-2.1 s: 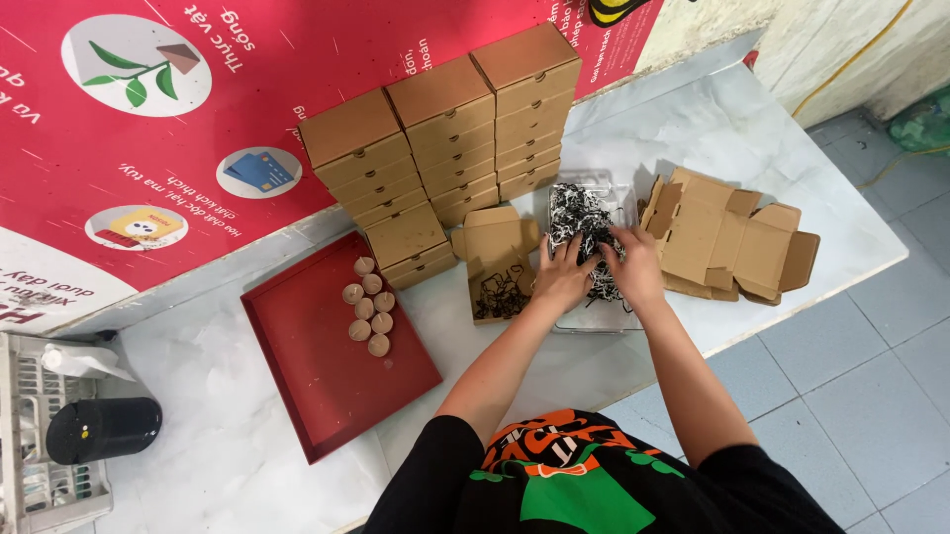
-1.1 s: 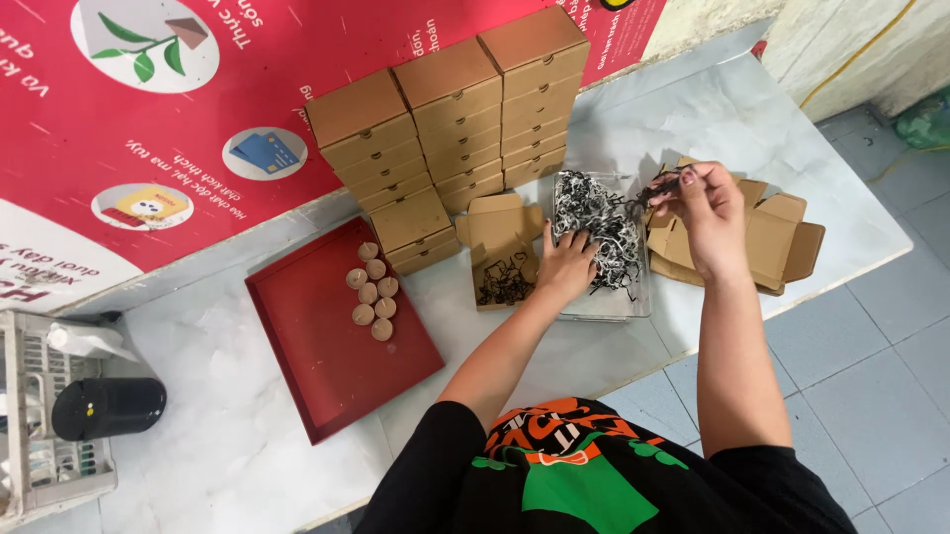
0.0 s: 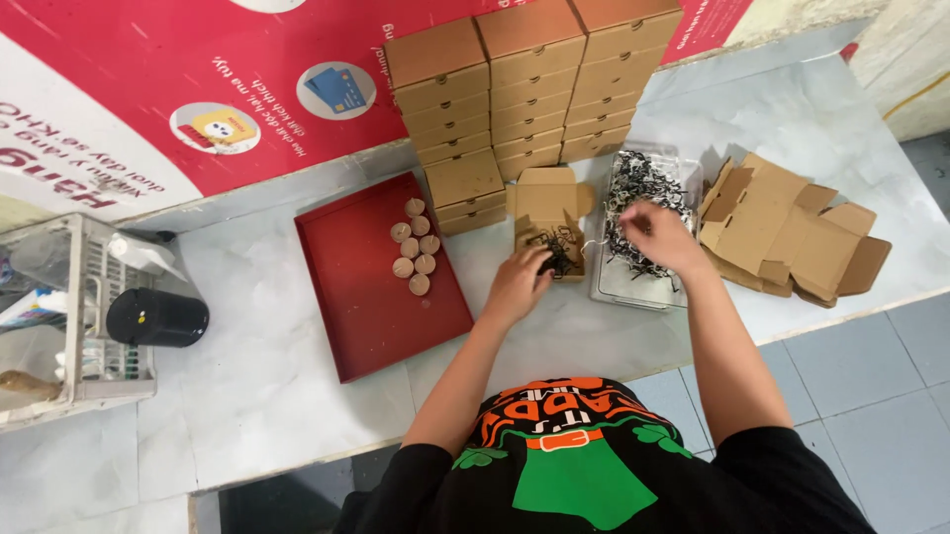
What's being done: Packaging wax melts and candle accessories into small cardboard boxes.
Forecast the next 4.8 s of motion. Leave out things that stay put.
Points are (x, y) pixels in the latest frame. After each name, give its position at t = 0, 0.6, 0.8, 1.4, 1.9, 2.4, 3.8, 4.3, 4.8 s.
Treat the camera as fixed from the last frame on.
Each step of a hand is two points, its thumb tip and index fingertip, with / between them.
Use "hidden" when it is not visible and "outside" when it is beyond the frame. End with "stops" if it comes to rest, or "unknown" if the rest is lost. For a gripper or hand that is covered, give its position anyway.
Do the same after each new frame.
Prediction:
clear plastic bag: hidden hidden hidden hidden (650, 245) (601, 235) (449, 303) (451, 306) (413, 296)
pile of black and white shredded paper: (647, 205) (656, 186) (655, 183) (653, 196) stops
left hand: (549, 269)/(547, 251) (572, 282)/(565, 265) (571, 283)/(564, 265) (569, 280)/(563, 265) (551, 272)/(553, 257) (532, 260)/(535, 239) (460, 284)/(454, 286) (450, 297)/(445, 288) (405, 288)/(401, 282)
right hand: (626, 227)/(621, 220) (628, 248)/(639, 207) (625, 258)/(625, 245) (627, 256)/(626, 231) (661, 222)/(658, 215) (610, 220)/(615, 217) (474, 291)/(467, 278) (468, 307)/(465, 297) (437, 296)/(424, 258)

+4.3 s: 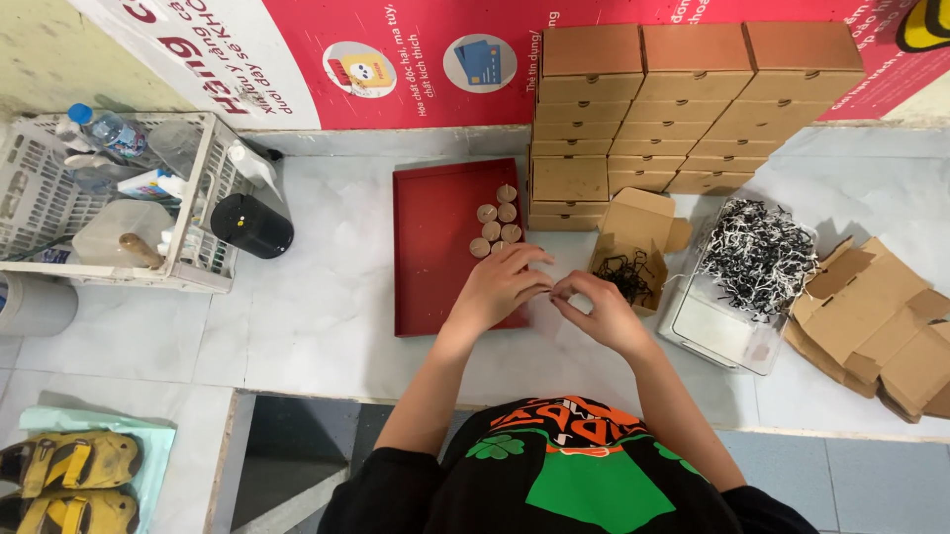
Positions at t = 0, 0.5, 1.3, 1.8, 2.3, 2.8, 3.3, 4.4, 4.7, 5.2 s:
clear plastic bag: (543, 300) (507, 279) (472, 268) (567, 265) (600, 276) (625, 275) (592, 254) (733, 285) (733, 298) (633, 286)
round beige wax melt: hidden hidden (498, 267) (587, 256) (597, 274) (608, 272) (578, 255) (721, 286) (719, 300) (634, 289)
left hand: (547, 291)/(546, 281) (502, 269)/(499, 262) (456, 279)/(454, 275) (545, 285)/(547, 278) (587, 295)/(594, 288) (612, 269)/(606, 260) (563, 249)/(561, 251) (636, 328)/(657, 304) (647, 306)/(652, 304) (600, 273)/(600, 258)
right hand: (557, 306)/(557, 295) (531, 285)/(529, 246) (494, 279)/(502, 255) (598, 275)/(605, 242) (621, 280)/(599, 259) (671, 297)/(691, 268) (688, 314)/(691, 287) (745, 294)/(745, 285) (744, 307)/(743, 298) (646, 285)/(672, 259)

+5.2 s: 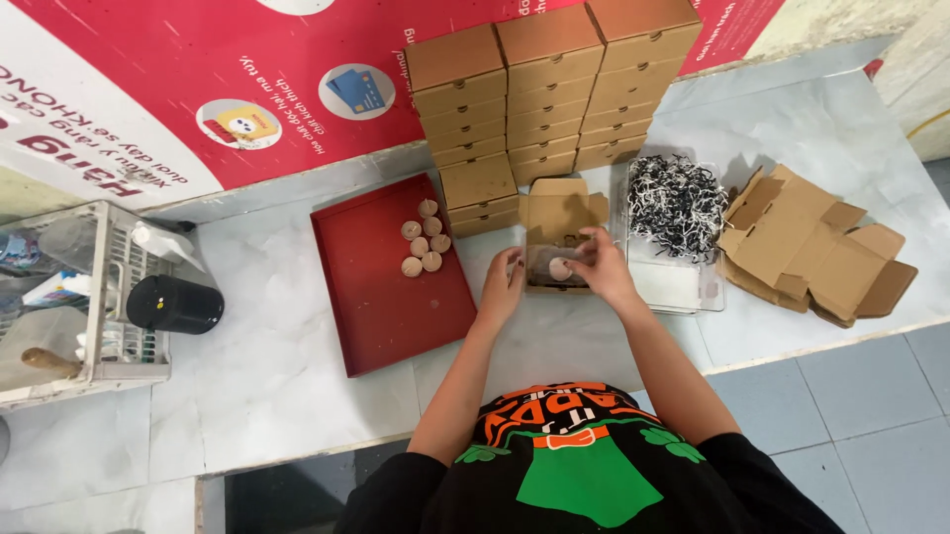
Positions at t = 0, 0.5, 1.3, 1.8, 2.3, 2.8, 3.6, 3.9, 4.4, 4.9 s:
small cardboard box with hinged lid: (560, 239) (554, 245) (601, 252) (588, 254) (572, 257) (555, 250) (490, 228) (466, 187) (465, 177) (465, 174)
clear plastic bag: (555, 267) (552, 266) (598, 275) (579, 266) (566, 263) hidden hidden hidden hidden hidden
round beige wax melt: (560, 268) (554, 272) (593, 278) (576, 271) (558, 262) hidden hidden hidden hidden hidden
left hand: (521, 264)/(518, 249) (552, 302)/(526, 237) (581, 318)/(558, 227) (570, 305)/(515, 220) (554, 291)/(519, 219) (542, 284)/(499, 218) (481, 256)/(441, 213) (454, 211)/(430, 183) (460, 211)/(431, 171) (473, 217)/(419, 181)
right hand: (567, 263)/(583, 232) (575, 271)/(578, 234) (666, 242)/(642, 238) (664, 235)/(649, 213) (626, 247)/(617, 215) (585, 268)/(590, 229) (513, 255)/(512, 220) (483, 212)/(481, 176) (478, 214)/(482, 162) (575, 246)/(592, 219)

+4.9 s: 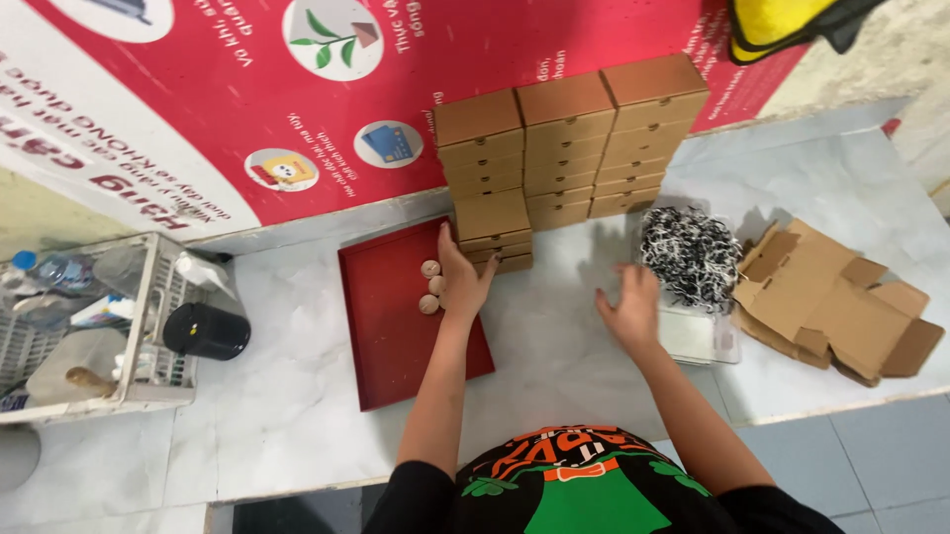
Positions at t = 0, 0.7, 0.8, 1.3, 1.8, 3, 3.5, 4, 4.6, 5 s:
foldable cardboard box blank: (831, 298) (831, 298) (831, 298) (831, 298) (850, 306) (617, 234) (594, 250) (590, 287) (574, 307) (572, 311)
stack of flat cardboard blanks: (822, 313) (822, 313) (822, 313) (822, 313) (844, 316) (835, 311) stops
clear plastic container: (690, 283) (690, 283) (690, 283) (702, 266) (716, 261) (704, 260) stops
left hand: (501, 260)/(452, 224) (622, 331)/(622, 305) (624, 327)/(622, 304) (632, 304)/(636, 278) (646, 296)/(652, 272) (574, 291)/(621, 279) (573, 306)/(573, 300) (549, 346)/(522, 312) (550, 350)/(537, 303) (546, 352)/(549, 294)
right hand: (600, 293)/(618, 268) (642, 276)/(639, 260) (651, 278)/(646, 267) (753, 308)/(798, 292) (761, 312)/(779, 306) (647, 337)/(629, 316) (613, 320)/(618, 306) (633, 321)/(638, 313) (610, 342)/(613, 299) (591, 358)/(604, 301)

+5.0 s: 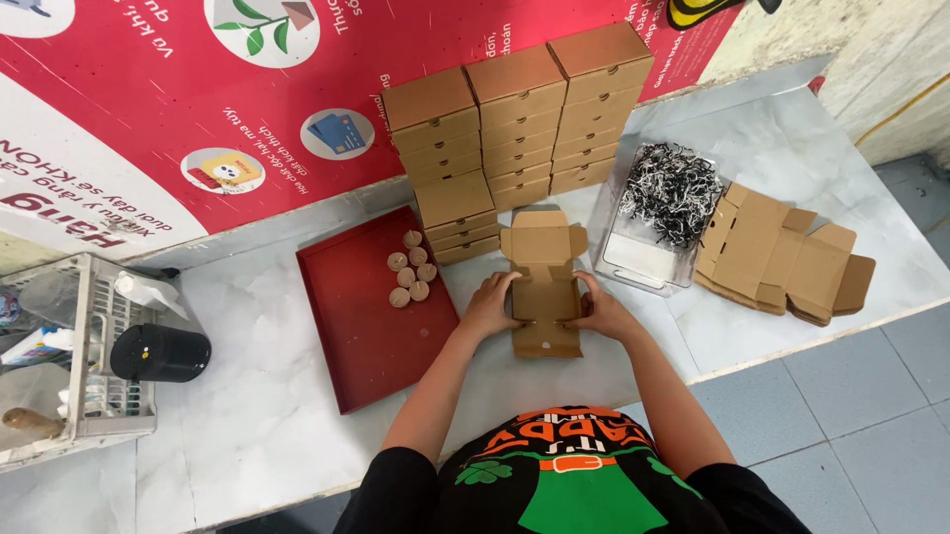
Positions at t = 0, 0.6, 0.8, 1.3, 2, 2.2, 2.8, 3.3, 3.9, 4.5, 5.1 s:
foldable cardboard box blank: (543, 285) (544, 283) (541, 279) (544, 269) (551, 257) (551, 250) (557, 246) stops
pile of black and white shredded paper: (672, 191) (672, 191) (672, 191) (672, 191) (672, 191) (672, 191) (662, 220) (661, 224) (664, 226) (663, 228) (658, 232)
clear plastic container: (659, 218) (659, 218) (659, 218) (659, 218) (662, 221) (643, 248) (654, 249) stops
left hand: (522, 328)/(519, 271) (515, 354)/(511, 269) (515, 339)/(510, 268) (523, 324)/(522, 314) (528, 304)/(524, 294) (527, 299)/(525, 283) (575, 290)/(568, 260) (647, 266)/(645, 239) (659, 274)/(654, 217) (672, 273)/(657, 232) (628, 248)/(633, 239)
right hand: (567, 328)/(573, 271) (565, 305)/(579, 268) (571, 312)/(580, 272) (564, 319)/(568, 315) (621, 288)/(624, 272) (617, 299)/(606, 287) (656, 262)/(657, 255) (655, 259)/(657, 255) (674, 249)/(669, 247) (673, 252)/(667, 249) (685, 244)/(675, 245)

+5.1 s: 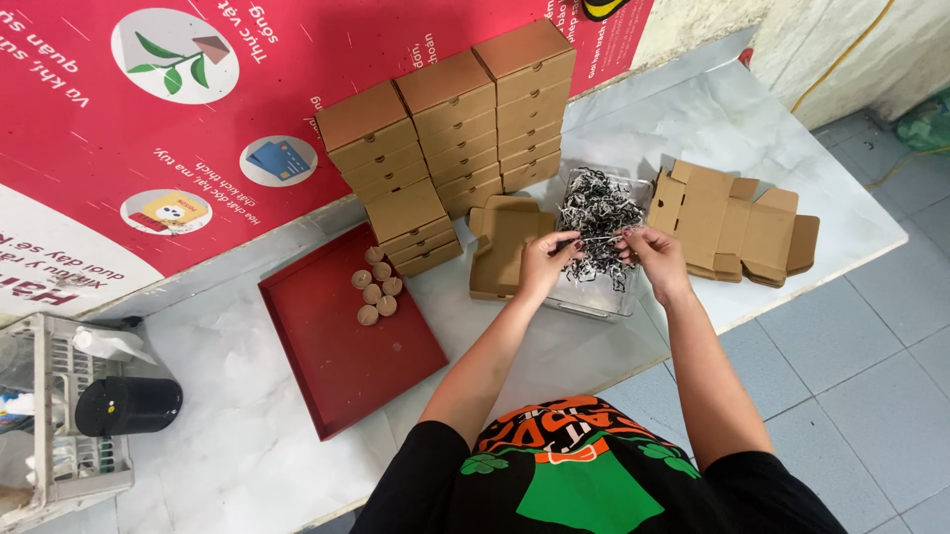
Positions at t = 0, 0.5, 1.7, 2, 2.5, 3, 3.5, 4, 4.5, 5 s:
pile of black and white shredded paper: (601, 224) (598, 227) (594, 227) (596, 227) (596, 227) (598, 224) (602, 224) (593, 224) (587, 243) (596, 241)
small tuft of black paper shreds: (576, 245) (564, 250) (542, 255) (525, 251) (515, 263) (516, 273) (517, 283) stops
left hand: (575, 244)/(580, 234) (567, 247)/(571, 237) (542, 259)/(542, 246) (516, 253)/(519, 242) (505, 265)/(512, 250) (536, 270)/(539, 253) (590, 250)/(600, 221) (605, 264)/(590, 260) (601, 289)/(596, 262) (583, 273)/(583, 272)
right hand: (629, 233)/(620, 235) (594, 258)/(602, 220) (601, 242)/(598, 237) (634, 227)/(630, 226) (622, 243)/(617, 231) (607, 285)/(587, 279) (589, 295)/(582, 282) (592, 293)/(593, 291) (588, 243)/(587, 220) (598, 292)/(600, 286)

